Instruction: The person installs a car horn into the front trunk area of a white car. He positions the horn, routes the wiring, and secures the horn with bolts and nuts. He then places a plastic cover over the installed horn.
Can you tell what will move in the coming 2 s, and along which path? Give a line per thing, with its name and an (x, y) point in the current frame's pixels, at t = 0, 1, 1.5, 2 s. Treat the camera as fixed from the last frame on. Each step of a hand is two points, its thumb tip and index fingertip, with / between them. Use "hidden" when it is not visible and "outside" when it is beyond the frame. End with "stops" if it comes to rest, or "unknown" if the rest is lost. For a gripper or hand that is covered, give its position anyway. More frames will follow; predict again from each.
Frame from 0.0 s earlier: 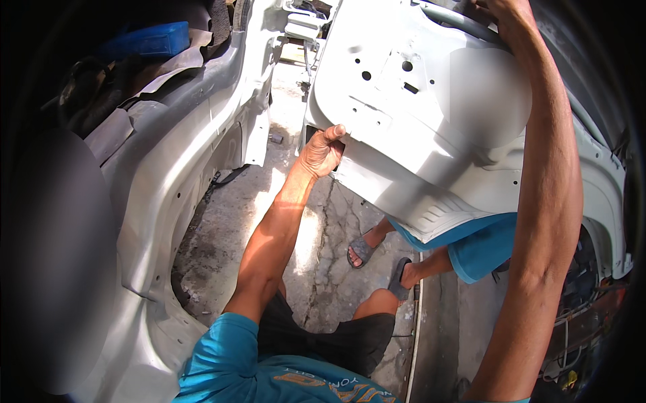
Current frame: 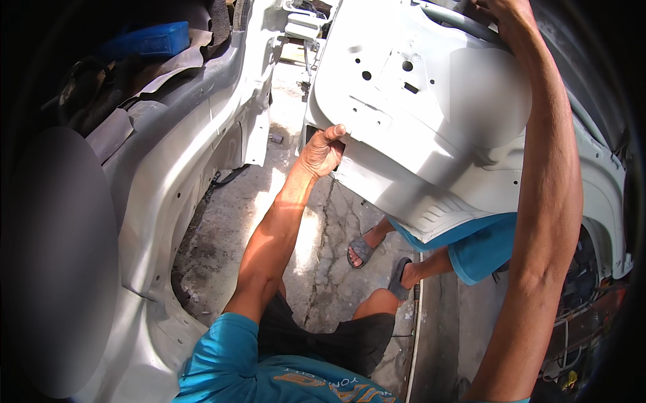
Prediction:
white car door: (444, 126) (439, 122) (439, 127) (428, 194)
left hand: (336, 124)/(343, 124) (335, 123)/(339, 121) (331, 122)/(336, 120) (309, 101)/(319, 94)
right hand: outside outside outside (507, 265)/(511, 253)

